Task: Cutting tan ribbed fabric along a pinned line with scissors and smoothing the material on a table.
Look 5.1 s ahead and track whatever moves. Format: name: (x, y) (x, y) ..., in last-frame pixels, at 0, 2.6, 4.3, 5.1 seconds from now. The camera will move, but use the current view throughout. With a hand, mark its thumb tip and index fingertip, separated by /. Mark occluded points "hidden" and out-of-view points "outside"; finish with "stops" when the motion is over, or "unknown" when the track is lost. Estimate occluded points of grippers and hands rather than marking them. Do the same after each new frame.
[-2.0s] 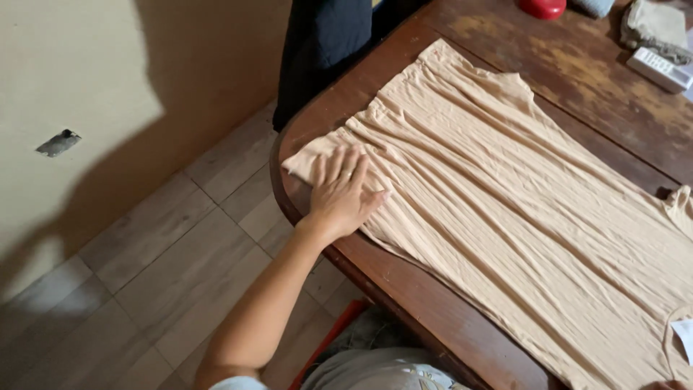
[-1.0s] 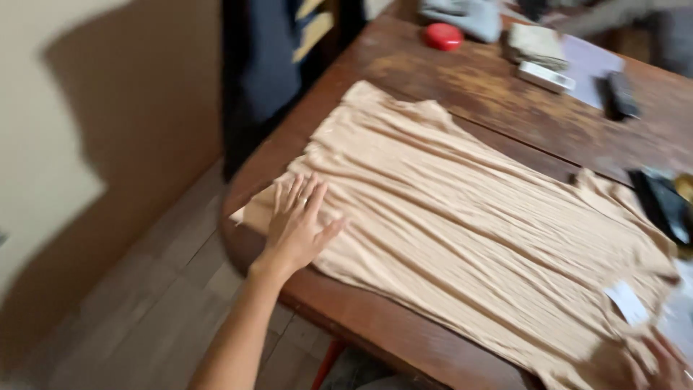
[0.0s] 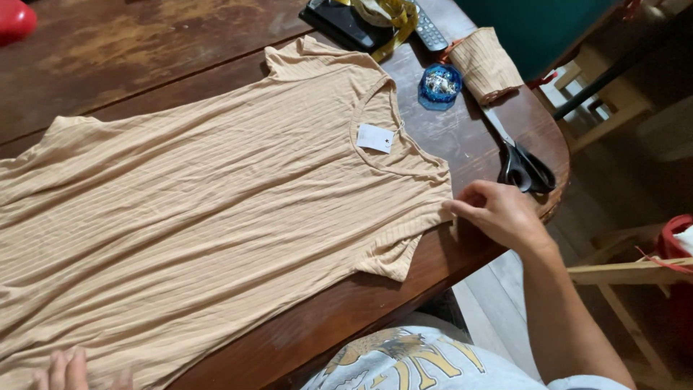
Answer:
tan ribbed shirt: (195, 206) (224, 212) (243, 198) (193, 208)
left hand: (119, 365)/(77, 348) outside outside (44, 145)/(22, 121)
right hand: (446, 204)/(458, 208) (352, 109)/(356, 97) unknown

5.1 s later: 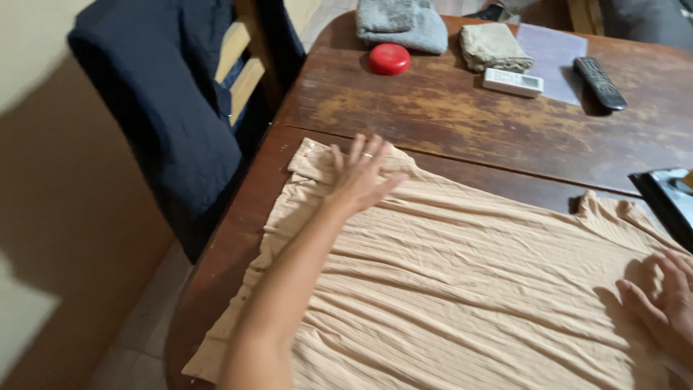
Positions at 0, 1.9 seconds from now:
left hand: (406, 174)/(391, 143) (285, 202)/(261, 188)
right hand: (624, 285)/(642, 260) (581, 361)/(576, 360)

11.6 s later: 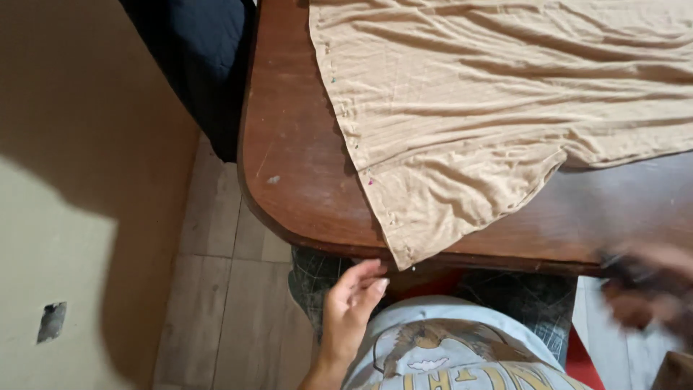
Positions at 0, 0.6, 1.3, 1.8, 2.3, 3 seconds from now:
black-handled scissors: (626, 271) (502, 340) (456, 331) (447, 320) stops
left hand: (385, 281)/(381, 265) (403, 270)/(406, 268) stops
right hand: (593, 322)/(566, 264) (521, 364)/(512, 341) (453, 361)/(450, 353) (440, 348)/(451, 352) (441, 347)/(450, 351) (442, 349)/(428, 351)

